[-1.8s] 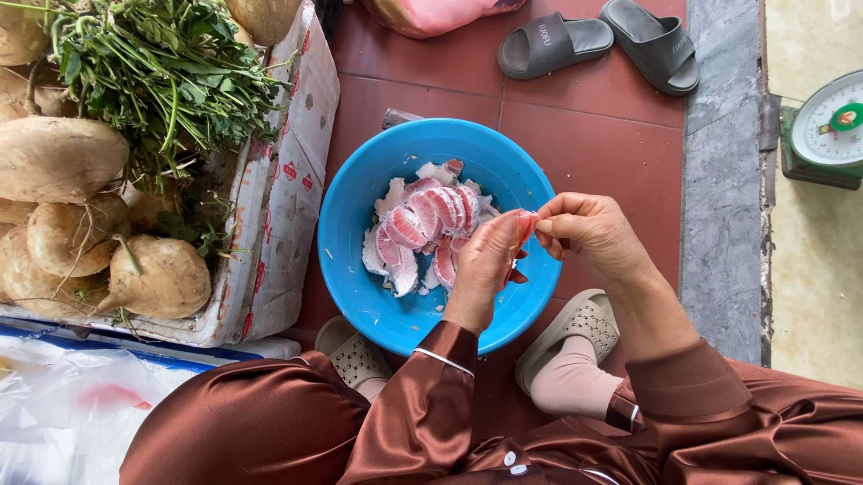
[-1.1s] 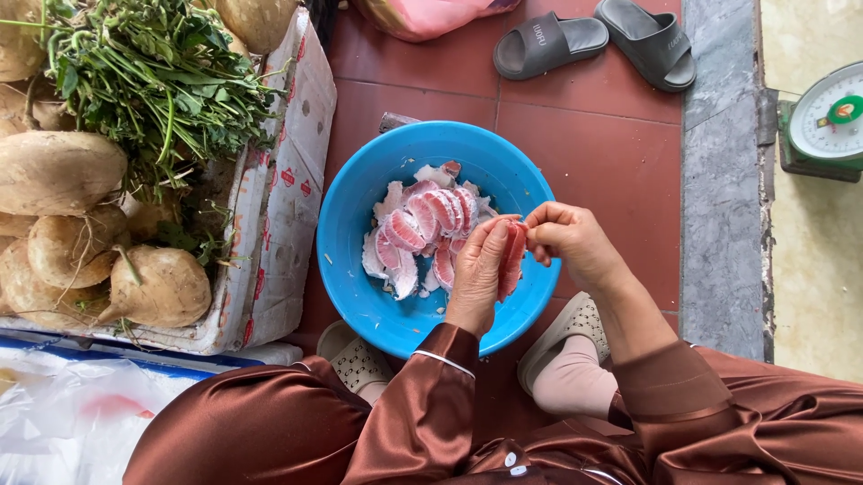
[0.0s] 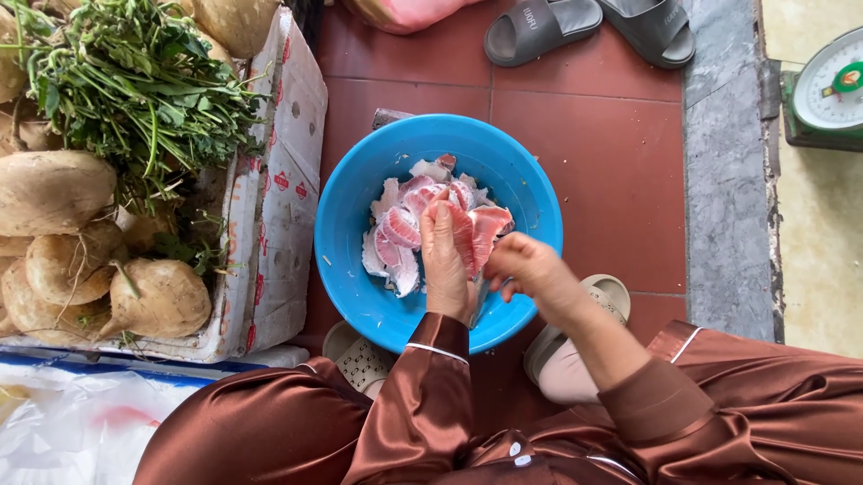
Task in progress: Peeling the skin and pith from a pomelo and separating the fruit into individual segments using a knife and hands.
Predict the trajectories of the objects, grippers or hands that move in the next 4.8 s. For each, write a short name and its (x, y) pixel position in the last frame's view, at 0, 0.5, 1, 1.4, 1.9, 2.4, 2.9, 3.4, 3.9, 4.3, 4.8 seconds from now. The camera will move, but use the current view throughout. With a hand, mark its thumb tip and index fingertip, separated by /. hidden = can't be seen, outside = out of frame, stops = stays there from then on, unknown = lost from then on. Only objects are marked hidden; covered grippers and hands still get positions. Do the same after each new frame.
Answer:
pink pomelo segment: (461, 237) (458, 229) (474, 243) (482, 241) (468, 232) (477, 234) (483, 233) (485, 234) (486, 235) (485, 230) (489, 236)
left hand: (437, 208)/(445, 191) (447, 209)/(442, 194) (467, 212)/(470, 196) (467, 212)/(471, 194) (442, 207)/(454, 186) (472, 214)/(470, 194) (478, 214)/(471, 197) (485, 219)/(472, 201) (488, 223)/(475, 204) (486, 224)/(475, 206) (491, 226)/(483, 203)
right hand: (496, 247)/(494, 253) (482, 257)/(489, 258) (519, 240)/(521, 180) (501, 230)/(503, 224) (498, 223)/(503, 213) (492, 230)/(491, 222) (502, 224)/(495, 222) (506, 218)/(501, 214) (502, 218)/(498, 216) (499, 215)/(495, 217) (506, 221)/(496, 219)

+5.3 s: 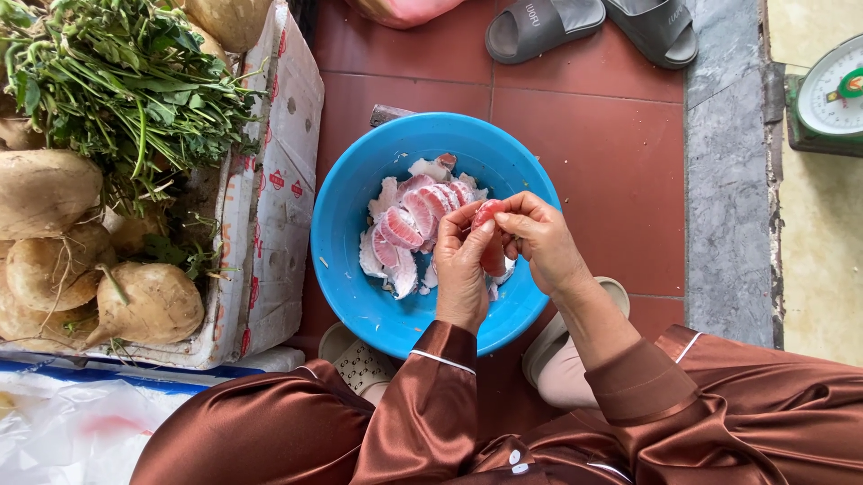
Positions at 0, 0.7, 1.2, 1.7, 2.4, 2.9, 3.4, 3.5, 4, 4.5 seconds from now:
pink pomelo segment: (489, 234) (487, 236) (489, 240) (484, 239) (477, 236) (477, 238) (472, 237) (472, 237) (467, 237) (456, 239)
dark-bladed knife: (484, 295) (484, 295) (484, 295) (484, 295) (484, 295) (484, 295) (484, 295) (484, 295) (484, 295) (503, 286)
left hand: (491, 220)/(481, 202) (483, 220)/(474, 208) (481, 219)/(476, 209) (473, 213)/(467, 204) (458, 210)/(452, 201) (457, 211)/(452, 203) (455, 212)/(452, 204) (452, 211)/(452, 203) (438, 208)/(452, 196) (410, 208)/(440, 197)
right hand: (501, 217)/(496, 213) (492, 224)/(488, 214) (497, 232)/(491, 212) (507, 226)/(496, 219) (501, 241)/(497, 236) (499, 243)/(495, 239) (494, 251)/(490, 244) (492, 253)/(489, 246) (534, 193)/(520, 182) (503, 229)/(505, 223)

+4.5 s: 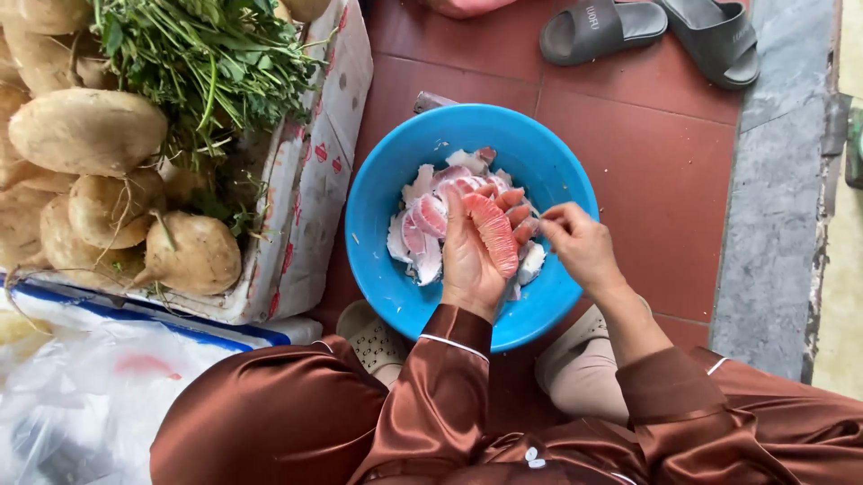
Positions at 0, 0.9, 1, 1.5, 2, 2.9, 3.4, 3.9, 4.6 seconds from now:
pink pomelo segment: (494, 234) (485, 237) (488, 237) (498, 236) (497, 227) (528, 233) (546, 246) (547, 258) (546, 260)
dark-bladed knife: (535, 288) (578, 272) (585, 274) (601, 289) (560, 308) (550, 289) (535, 275) (593, 263) (687, 208)
left hand: (452, 199)/(484, 191) (459, 195)/(503, 181) (457, 194)/(504, 180) (472, 191)/(516, 181) (472, 190)/(519, 184) (501, 196)/(548, 197) (519, 201)/(558, 207) (538, 201)/(568, 207) (541, 215)/(568, 220)
right hand: (539, 231)/(541, 226) (577, 299)/(565, 261) (586, 295)/(569, 266) (592, 311)/(584, 270) (583, 351)/(577, 285) (564, 323)/(566, 260) (558, 307)/(553, 253) (618, 272)/(583, 235) (706, 221)/(658, 183)

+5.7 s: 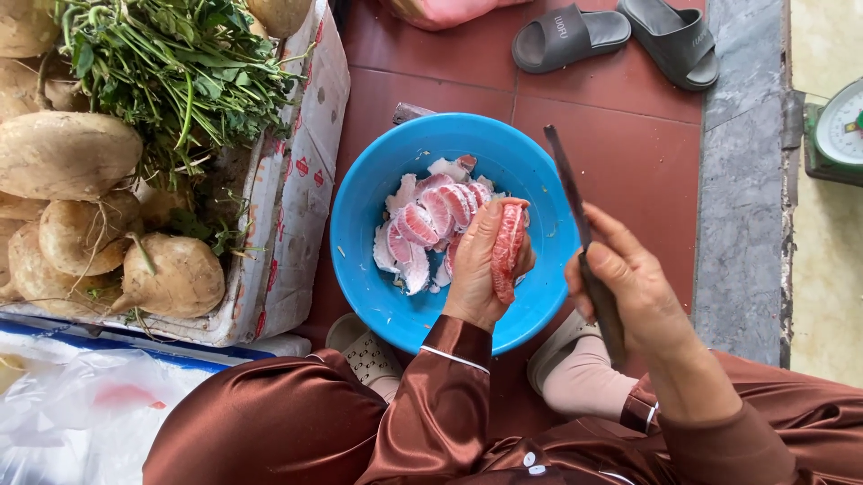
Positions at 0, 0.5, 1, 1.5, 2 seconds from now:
pink pomelo segment: (507, 249) (496, 238) (508, 234) (544, 248) (551, 257)
dark-bladed knife: (584, 242) (529, 284) (536, 286) (557, 252) (623, 314)
left hand: (491, 203)/(520, 197) (459, 204)/(483, 192) (475, 209)/(487, 194) (518, 223)/(520, 207) (534, 223)/(546, 212)
right hand: (594, 248)/(582, 201) (541, 313)/(532, 252) (548, 315)/(537, 253) (565, 295)/(555, 226) (613, 291)/(584, 238)

